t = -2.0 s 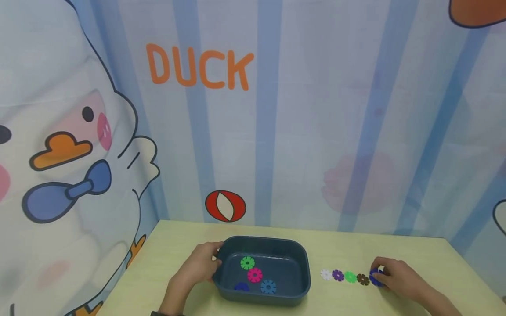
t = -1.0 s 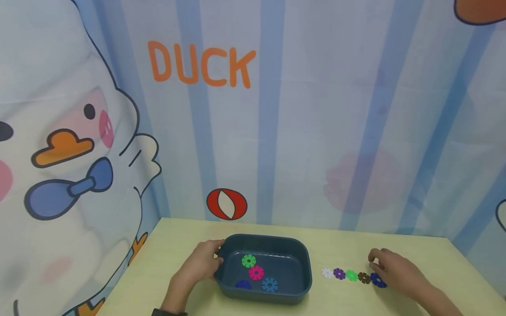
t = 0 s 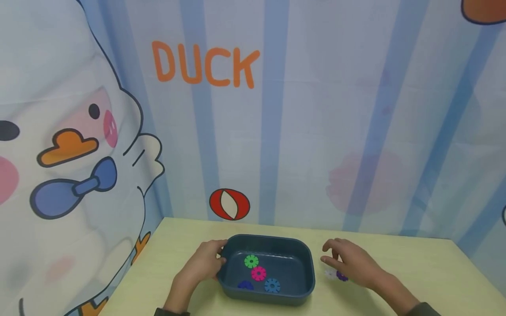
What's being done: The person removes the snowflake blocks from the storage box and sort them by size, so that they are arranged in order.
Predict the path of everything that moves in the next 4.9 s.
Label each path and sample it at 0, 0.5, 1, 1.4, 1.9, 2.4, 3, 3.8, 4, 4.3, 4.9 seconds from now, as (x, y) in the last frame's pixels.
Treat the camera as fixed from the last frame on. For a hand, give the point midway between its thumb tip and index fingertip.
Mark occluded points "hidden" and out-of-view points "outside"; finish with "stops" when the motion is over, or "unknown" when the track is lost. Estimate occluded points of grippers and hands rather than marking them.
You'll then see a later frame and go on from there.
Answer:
light blue snowflake block: (272, 286) (272, 286) (272, 286) (272, 286) (272, 286) (273, 286) (278, 270) (312, 261) (325, 262) (340, 261) (374, 264)
right hand: (315, 249) (295, 251) (274, 257) (266, 267) (268, 274) (272, 277) (271, 263) (305, 253) (316, 254) (329, 254) (359, 255)

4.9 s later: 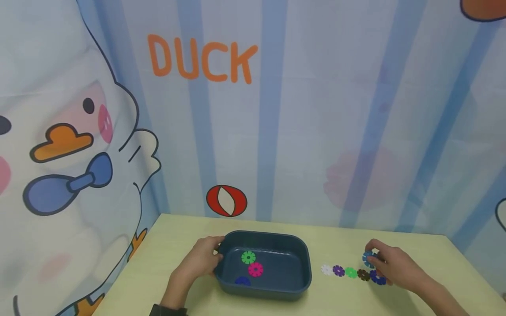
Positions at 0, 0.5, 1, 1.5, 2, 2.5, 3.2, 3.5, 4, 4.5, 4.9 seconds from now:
light blue snowflake block: (369, 259) (389, 269) (394, 278) stops
right hand: (355, 250) (374, 259) (377, 264) (376, 266) (363, 251) (323, 242) (282, 243) (268, 250) (256, 256) (254, 260) (253, 261)

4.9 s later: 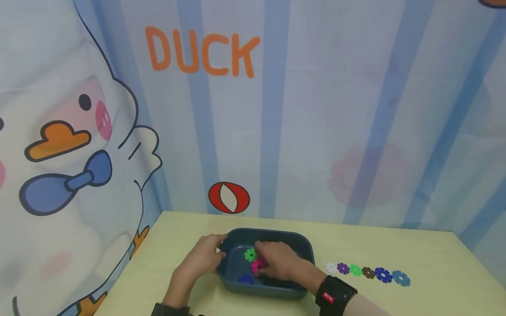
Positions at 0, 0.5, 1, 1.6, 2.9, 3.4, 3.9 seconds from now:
pink snowflake block: (259, 266) (261, 256) (284, 245) (322, 243) (401, 262) (414, 271) (416, 278)
right hand: (256, 258) (257, 251) (278, 240) (311, 237) (384, 252) (394, 260) (399, 267)

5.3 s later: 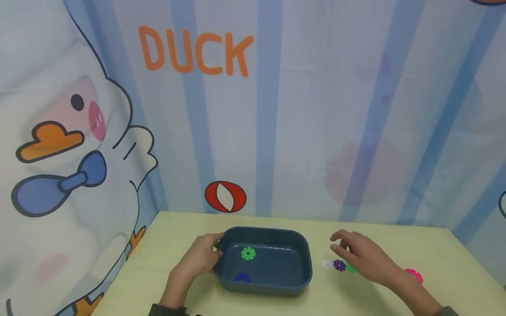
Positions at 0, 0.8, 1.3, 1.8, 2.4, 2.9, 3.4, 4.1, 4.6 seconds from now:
indigo snowflake block: (243, 278) (243, 278) (243, 278) (243, 278) (244, 276) (247, 275) (255, 261) (309, 252) (344, 253)
right hand: (324, 238) (266, 242) (241, 259) (239, 267) (242, 267) (246, 268) (252, 253) (301, 242) (333, 245)

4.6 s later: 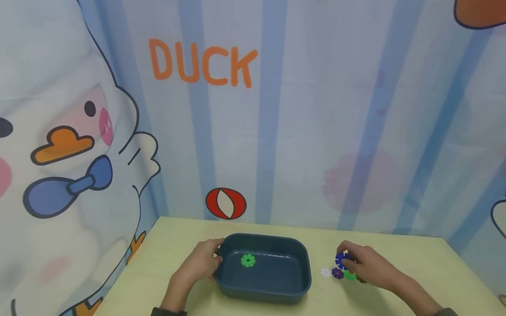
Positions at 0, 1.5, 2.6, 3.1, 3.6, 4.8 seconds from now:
indigo snowflake block: (342, 260) (423, 280) (424, 285) stops
right hand: (332, 252) (405, 268) (405, 275) (391, 258) (347, 244) (285, 242)

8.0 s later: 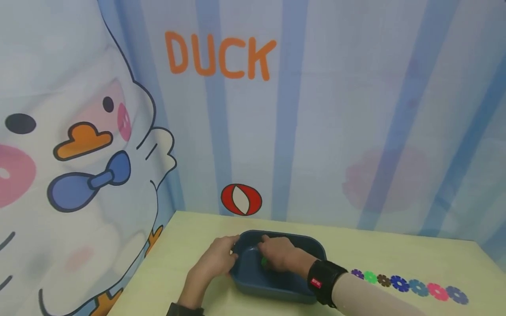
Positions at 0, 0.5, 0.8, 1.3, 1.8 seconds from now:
large green snowflake block: (265, 262) (263, 256) (271, 252) (295, 250) (319, 250)
right hand: (262, 253) (262, 252) (268, 249) (287, 246) (308, 243)

